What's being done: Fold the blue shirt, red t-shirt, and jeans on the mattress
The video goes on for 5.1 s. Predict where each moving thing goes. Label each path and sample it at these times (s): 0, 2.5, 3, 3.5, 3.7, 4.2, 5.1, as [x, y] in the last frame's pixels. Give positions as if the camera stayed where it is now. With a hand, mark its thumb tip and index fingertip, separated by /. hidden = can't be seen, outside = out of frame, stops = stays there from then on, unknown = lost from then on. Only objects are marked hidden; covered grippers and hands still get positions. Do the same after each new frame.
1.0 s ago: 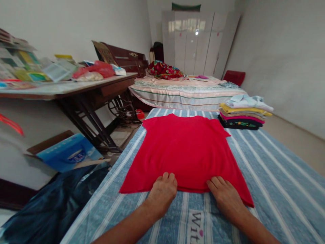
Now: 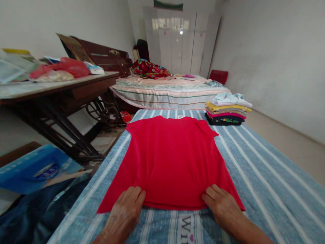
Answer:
red t-shirt: [172, 161] [166, 157] [166, 157] [166, 145] [165, 143] [167, 139] [167, 138]
right hand: [211, 200]/[204, 200] [244, 209]/[225, 195] [215, 130]/[218, 132] [207, 131]/[206, 130] [206, 128]/[206, 128] [209, 122]/[209, 122] [208, 122]/[206, 122]

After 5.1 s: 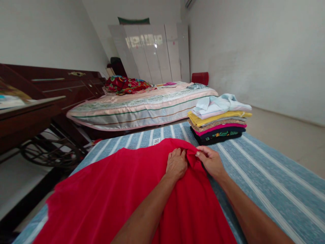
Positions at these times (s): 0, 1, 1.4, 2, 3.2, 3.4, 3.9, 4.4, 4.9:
red t-shirt: [138, 192] [138, 189] [153, 199] [150, 201] [141, 238] [142, 199] outside stops
left hand: [185, 158]/[186, 150] [183, 147]/[181, 144] [169, 135]/[172, 137] [179, 149]/[179, 145] [196, 171]/[189, 159] [204, 178]/[196, 163] [204, 182]/[196, 168] outside outside
right hand: [197, 153]/[195, 150] [205, 156]/[208, 151] [211, 157]/[207, 146] [211, 153]/[207, 145] [213, 152]/[210, 142] [216, 152]/[212, 142] [197, 163]/[196, 158] stops

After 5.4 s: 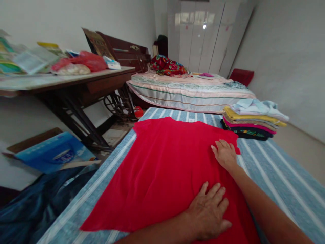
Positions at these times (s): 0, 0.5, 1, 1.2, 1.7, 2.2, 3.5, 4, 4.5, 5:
red t-shirt: [173, 169] [173, 169] [173, 169] [173, 169] [173, 169] [173, 169] [173, 169] [173, 169] [179, 169] [178, 170]
left hand: [236, 228]/[229, 202] [200, 242]/[205, 217] [179, 237]/[185, 217] [180, 239]/[186, 222] [175, 242]/[182, 233] [173, 243]/[180, 234] [165, 238]/[168, 239] [165, 242]/[172, 232] [161, 234]/[165, 239] [158, 240]/outside
right hand: [214, 147]/[216, 143] [212, 173]/[212, 162] [226, 222]/[224, 205] outside/[222, 229] outside/[210, 241] outside outside/[195, 241] outside/[194, 242] outside outside

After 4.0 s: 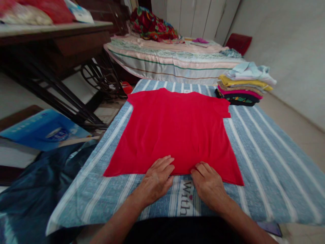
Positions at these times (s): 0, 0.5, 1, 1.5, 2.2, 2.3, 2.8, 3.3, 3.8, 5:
left hand: [170, 176]/[175, 170] [167, 171]/[170, 174] [165, 174]/[169, 177] [165, 172]/[169, 175] [157, 170]/[164, 166] [153, 168]/[161, 164] [151, 172]/[158, 171] stops
right hand: [195, 175]/[191, 173] [198, 179]/[191, 177] [197, 181]/[190, 181] [202, 179]/[194, 172] [206, 179]/[198, 172] [207, 179]/[198, 172] [208, 183]/[197, 176] [206, 180]/[197, 173] [215, 180]/[206, 171] [225, 181]/[216, 175]

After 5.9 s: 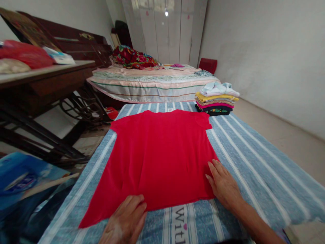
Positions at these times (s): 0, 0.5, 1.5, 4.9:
red t-shirt: [160, 159] [160, 159] [160, 159] [148, 141]
left hand: [143, 212]/[149, 207] [169, 188]/[173, 189] [205, 179]/[200, 161] [168, 115]/[167, 114]
right hand: [209, 175]/[209, 165] [209, 179]/[212, 168] [206, 166]/[204, 158] unknown

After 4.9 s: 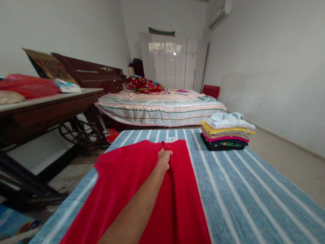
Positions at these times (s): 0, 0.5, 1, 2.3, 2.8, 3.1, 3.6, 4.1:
red t-shirt: [142, 188] [142, 188] [146, 208] [149, 210] [151, 199] [149, 192] [148, 178] [146, 179]
left hand: [172, 149]/[171, 148] [169, 154]/[166, 152] [167, 149]/[168, 150] [172, 150]/[168, 148] [168, 154]/[164, 152] [167, 155]/[164, 153] [165, 158]/[165, 154] [164, 157]/[162, 154]

